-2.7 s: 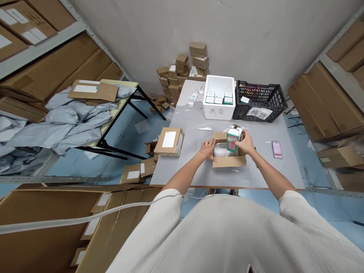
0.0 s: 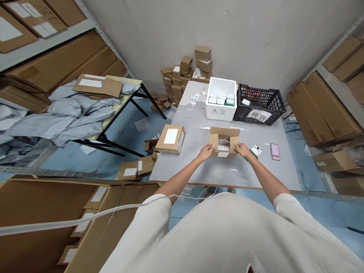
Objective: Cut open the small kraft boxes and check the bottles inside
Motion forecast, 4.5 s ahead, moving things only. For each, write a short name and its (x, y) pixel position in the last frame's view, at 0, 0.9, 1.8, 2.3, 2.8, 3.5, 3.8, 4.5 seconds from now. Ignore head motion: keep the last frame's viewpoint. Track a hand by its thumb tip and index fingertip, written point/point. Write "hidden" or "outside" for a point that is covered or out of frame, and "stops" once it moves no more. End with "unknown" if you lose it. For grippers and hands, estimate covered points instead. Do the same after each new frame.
open kraft cardboard box: (224, 143) (218, 128) stops
green and white product box: (255, 152) (255, 152) (253, 154) (241, 151) (237, 154) stops
left hand: (214, 145)/(214, 145) (205, 128)/(201, 127) (237, 155)/(239, 153) (231, 154)/(234, 151) (231, 155)/(232, 153) (230, 154)/(231, 151) stops
right hand: (233, 143)/(235, 149) (232, 127)/(229, 130) (255, 154)/(258, 145) (250, 144)/(249, 143) (246, 146)/(246, 147) (234, 156)/(235, 148) (238, 153)/(236, 149) (239, 153)/(239, 150)

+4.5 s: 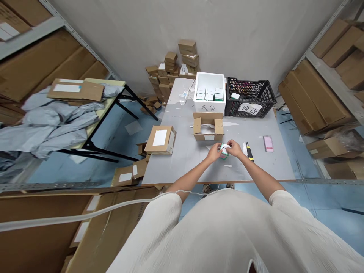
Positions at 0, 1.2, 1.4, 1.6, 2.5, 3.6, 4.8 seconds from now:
green and white product box: (225, 150) (224, 150) (224, 150) (224, 151) (220, 152) (201, 156) (220, 153)
left hand: (221, 151)/(222, 146) (222, 147)/(224, 142) (222, 148)/(224, 142) (222, 148)/(224, 142) (211, 156)/(216, 144) (213, 162)/(215, 148) (218, 160)/(218, 148)
right hand: (228, 149)/(228, 146) (228, 147)/(226, 146) (227, 148)/(227, 146) (227, 148)/(226, 146) (226, 159)/(224, 150) (218, 162)/(218, 155) (223, 158)/(222, 148)

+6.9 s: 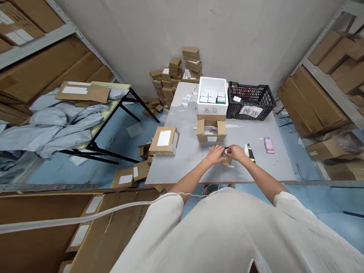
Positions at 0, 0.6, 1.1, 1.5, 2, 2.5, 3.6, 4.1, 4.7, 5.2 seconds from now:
cream-white bottle: (227, 151) (225, 151) (227, 149) (233, 139) (232, 142) (233, 139) (233, 140) (231, 140) (232, 140) (229, 136)
right hand: (228, 154)/(229, 152) (227, 156)/(226, 152) (230, 148)/(230, 142) (241, 131)/(244, 129) (237, 131)/(238, 127) (234, 142)/(233, 138) (238, 141)/(238, 140) (235, 143)/(235, 139) (234, 142)/(236, 140) (232, 140)/(232, 137)

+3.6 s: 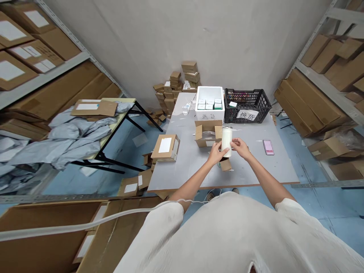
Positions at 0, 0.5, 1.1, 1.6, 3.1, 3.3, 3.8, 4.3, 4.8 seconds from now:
cream-white bottle: (226, 142) (224, 142) (225, 143) (222, 139) (223, 136) (222, 137) (222, 141) (225, 143) (223, 149)
left hand: (229, 149)/(225, 142) (228, 149)/(222, 141) (227, 149)/(224, 141) (225, 145)/(221, 137) (220, 133)/(223, 139) (225, 141)/(222, 136) (225, 148)/(221, 139) (218, 152)/(218, 142) (216, 157)/(217, 151)
right hand: (230, 143)/(231, 142) (227, 145)/(228, 141) (227, 144)/(229, 142) (224, 142)/(226, 139) (229, 136)/(227, 134) (229, 135)/(229, 132) (220, 144)/(223, 133) (225, 140)/(227, 134) (224, 148)/(225, 142)

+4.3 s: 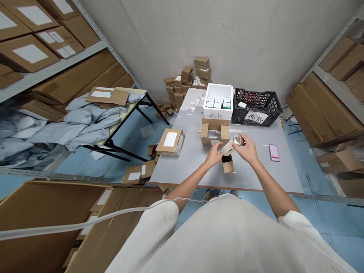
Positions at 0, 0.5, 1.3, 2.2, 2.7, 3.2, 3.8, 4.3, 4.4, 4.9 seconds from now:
cream-white bottle: (232, 145) (230, 152) (228, 156) (227, 156) (227, 156) hidden hidden hidden hidden hidden
left hand: (224, 154)/(224, 143) (221, 158)/(222, 152) (220, 159)/(224, 153) (222, 154)/(223, 150) (222, 163)/(225, 156) (227, 160)/(226, 155) (224, 156)/(227, 152) (225, 156)/(227, 151) (225, 156)/(226, 151) (220, 162)/(225, 152)
right hand: (232, 143)/(236, 136) (231, 151)/(232, 144) (227, 160)/(228, 154) (231, 156)/(230, 150) (238, 160)/(232, 156) (234, 162)/(231, 156) (233, 158)/(231, 151) (232, 158)/(230, 151) (232, 158)/(229, 152) (228, 164)/(226, 157)

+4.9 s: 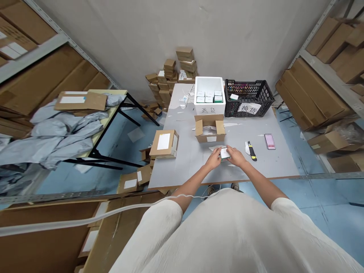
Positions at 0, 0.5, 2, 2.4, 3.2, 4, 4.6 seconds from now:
green and white product box: (225, 153) (230, 154) (257, 85) (245, 91) (239, 95) stops
left hand: (219, 158)/(223, 147) (223, 156)/(229, 147) (253, 103)/(254, 97) (246, 103)/(247, 98) (242, 106)/(243, 103) (243, 113)/(244, 109) (210, 134)/(211, 127)
right hand: (228, 159)/(225, 153) (230, 159)/(230, 153) (262, 84)/(264, 79) (248, 90)/(249, 85) (241, 96)/(240, 93) (247, 102)/(244, 102) (229, 129)/(226, 125)

